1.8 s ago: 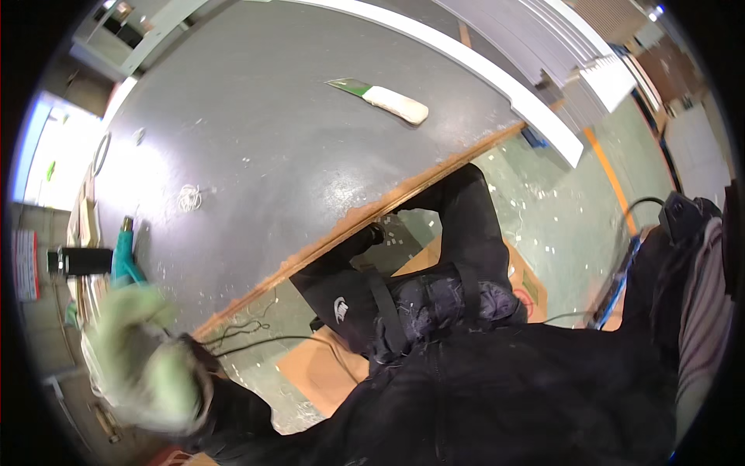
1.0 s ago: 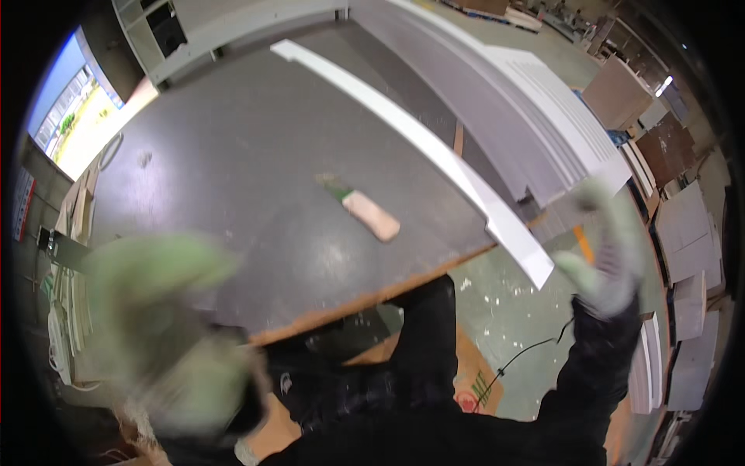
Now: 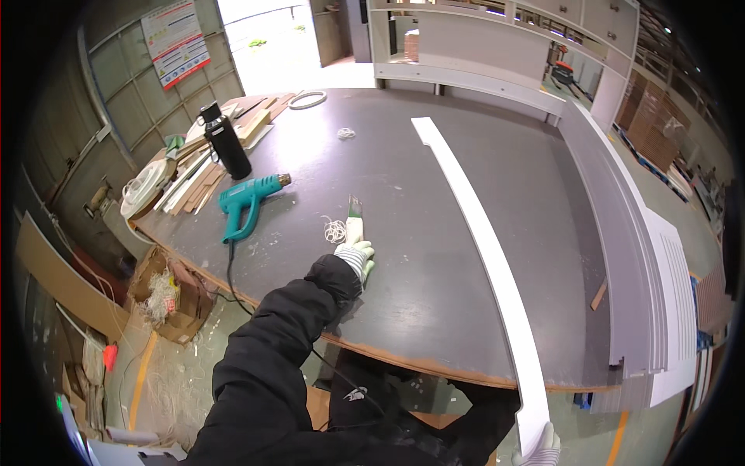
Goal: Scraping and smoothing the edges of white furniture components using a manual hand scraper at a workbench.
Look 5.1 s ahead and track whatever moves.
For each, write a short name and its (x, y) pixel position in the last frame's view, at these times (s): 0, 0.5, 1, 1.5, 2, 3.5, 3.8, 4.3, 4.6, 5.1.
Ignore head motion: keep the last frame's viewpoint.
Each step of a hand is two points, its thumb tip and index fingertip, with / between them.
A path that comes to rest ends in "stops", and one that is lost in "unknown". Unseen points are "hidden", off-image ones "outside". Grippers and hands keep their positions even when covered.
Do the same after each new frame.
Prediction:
long white notched board: (491, 256) (467, 260) (485, 356) (449, 360) (427, 344) (413, 284) stops
stack of long white notched boards: (617, 221) (617, 221) (617, 221) (617, 221) (620, 254) (608, 258) (601, 248) (540, 208) (512, 195) (512, 201)
small scraper with brown wooden handle: (598, 296) (598, 296) (598, 296) (598, 296) (598, 296) hidden (526, 285) hidden hidden hidden
green-bladed knife with pale handle: (355, 226) (268, 225) stops
left hand: (372, 265)/(372, 251) (364, 262)/(364, 252) (438, 287)/(442, 296) (400, 286)/(404, 292) (388, 290)/(396, 295) (532, 263)/(524, 260) (527, 276)/(517, 281) (459, 258)/(456, 264) (406, 234)/(404, 240) (453, 236)/(452, 240)
right hand: (523, 448)/(548, 423) (514, 447)/(545, 419) outside (620, 398)/(619, 392) (649, 357)/(639, 346) (603, 350)/(586, 340) (578, 351)/(566, 339) (496, 299)/(499, 287) (490, 254)/(495, 246) (523, 228)/(511, 228)

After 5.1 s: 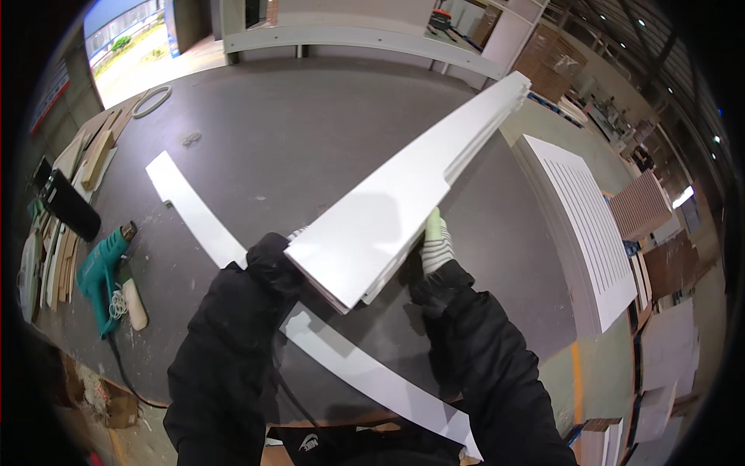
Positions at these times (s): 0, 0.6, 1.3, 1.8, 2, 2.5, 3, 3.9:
long white notched board: (303, 326) (303, 326) (255, 353) (287, 437) outside (457, 376) (410, 375) (422, 397)
stack of long white notched boards: (413, 181) (401, 205) (408, 186) stops
small scraper with brown wooden handle: hidden (261, 279) (237, 313) (191, 396) (172, 440) hidden hidden (245, 417)
left hand: (348, 243)/(347, 247) (259, 269)/(257, 243) (258, 318)/(255, 318) (202, 332)/(214, 332) (190, 410)/(201, 398) (169, 344)/(180, 355) (104, 311)/(116, 313) (256, 403)/(287, 407)
right hand: (433, 211)/(416, 209) (421, 231)/(403, 230) (404, 434)/(390, 401) (469, 431)/(458, 411) (528, 359)/(521, 338) (516, 341)/(513, 314) (528, 365)/(534, 317) (578, 309)/(584, 299)

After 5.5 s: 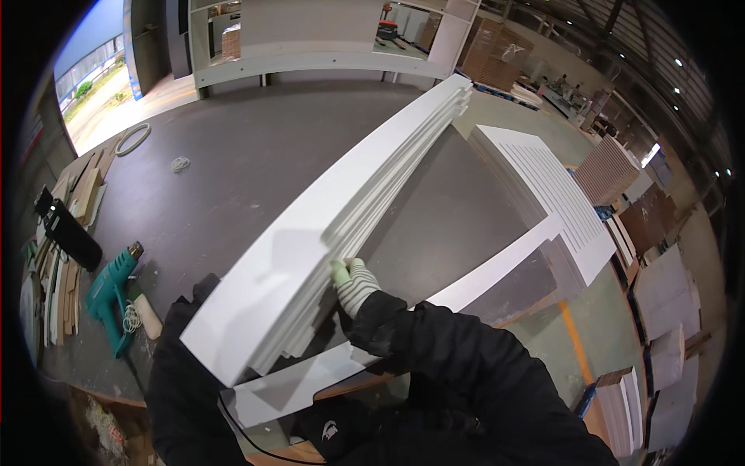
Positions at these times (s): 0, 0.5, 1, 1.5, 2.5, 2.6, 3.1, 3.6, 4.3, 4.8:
long white notched board: (448, 299) (448, 299) (448, 299) (448, 299) (477, 268) (475, 267) (439, 302) (433, 308) (416, 298) (416, 298)
stack of long white notched boards: (338, 216) (267, 235) (251, 190) (251, 190) (309, 215) (329, 221) (400, 271) (425, 267) (349, 222) (349, 222)
small scraper with brown wooden handle: hidden hidden hidden hidden hidden hidden hidden hidden (428, 173) (431, 261)
left hand: (159, 253)/(179, 258) (82, 351)/(95, 348) unknown
right hand: (335, 261)/(339, 268) (233, 326)/(246, 320) (396, 304)/(385, 289) (474, 247)/(464, 242) (462, 274)/(462, 286) (462, 276)/(460, 286) (412, 331)/(411, 349) (370, 317)/(371, 330) (359, 322)/(367, 332) (386, 310)/(376, 310)

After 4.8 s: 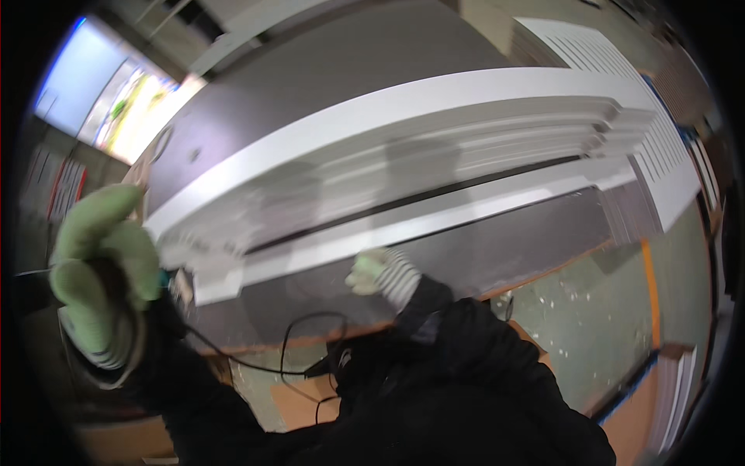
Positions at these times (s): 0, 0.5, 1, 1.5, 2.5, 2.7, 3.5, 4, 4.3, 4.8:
long white notched board: (402, 231) (402, 231) (352, 225) (370, 300) (366, 305) (362, 305) (362, 302) (422, 252) (452, 242) (444, 268)
small scraper with brown wooden handle: (368, 212) (347, 372) (480, 321) (451, 302) (349, 347) (350, 344) (330, 344) (479, 317) (517, 316) (561, 302)
left hand: (56, 285)/(123, 186) (363, 404)/(368, 345) (396, 243)/(384, 215) (372, 346)/(359, 310) (330, 341)/(306, 312) (323, 338)/(309, 314) (338, 352)/(303, 310) (271, 351)/(240, 309) (435, 298)/(427, 257) (369, 332)/(360, 297)
right hand: (359, 260)/(357, 258) (379, 393)/(372, 379) (474, 335)/(467, 322) (440, 318)/(443, 299) (348, 349)/(343, 348) (349, 346)/(343, 343) (328, 349)/(326, 344) (466, 322)/(467, 306) (513, 327)/(511, 310) (554, 307)/(553, 297)

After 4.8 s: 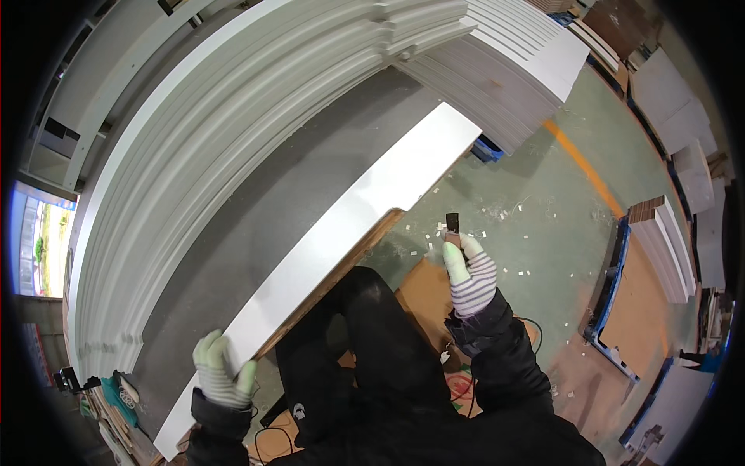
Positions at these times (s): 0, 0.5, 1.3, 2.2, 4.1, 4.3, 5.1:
long white notched board: (309, 266) (311, 266) (306, 260) (326, 246) (302, 279) (298, 280) (304, 277)
small scraper with brown wooden handle: (453, 236) (418, 213) (473, 221) (449, 181) (392, 229) (408, 227) (422, 235)
left hand: (255, 366)/(223, 337) (404, 254)/(369, 199) (388, 243)/(361, 198) (293, 324)/(273, 286) (284, 343)/(253, 305) stops
right hand: (444, 247)/(440, 235) (402, 224)/(411, 209) (466, 212)/(465, 207) (459, 182)/(451, 165) (405, 235)/(412, 225) (401, 233)/(410, 222) (410, 235)/(421, 225)

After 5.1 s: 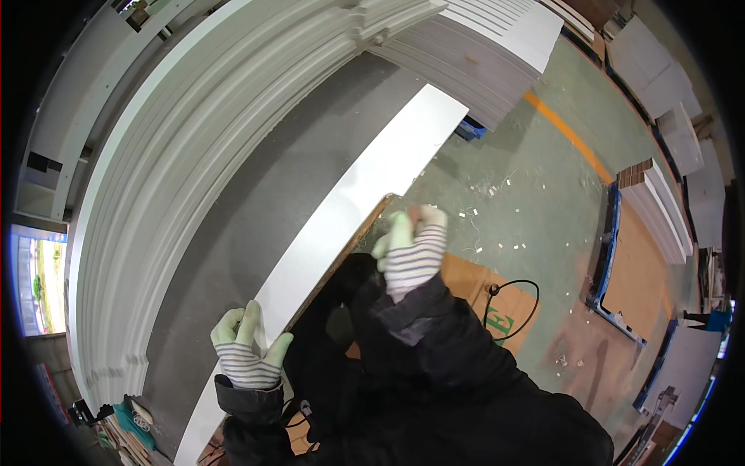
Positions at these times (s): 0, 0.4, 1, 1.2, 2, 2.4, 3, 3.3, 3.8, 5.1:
long white notched board: (299, 273) (297, 274) (293, 273) (292, 272) (306, 263) (331, 248) (304, 245) (311, 247) (312, 252) (292, 285)
small scraper with brown wooden handle: (414, 214) (393, 210) (387, 210) (338, 268) (412, 200) (380, 224) (428, 166) (415, 158) (390, 189) (283, 339)
left hand: (285, 341)/(251, 306) (284, 340)/(251, 307) (282, 344)/(249, 306) (280, 344)/(248, 306) (295, 333)/(263, 297) (323, 313)/(291, 268) (266, 347)/(234, 318) (272, 351)/(241, 319) (275, 357)/(244, 328) (290, 356)/(251, 324)
right hand: (401, 216)/(411, 205) (408, 227)/(403, 205) (390, 231)/(383, 211) (361, 257)/(350, 242) (415, 211)/(414, 191) (406, 242)/(394, 226) (434, 168)/(423, 188) (418, 164)/(418, 178) (388, 201)/(389, 223) (297, 335)/(301, 331)

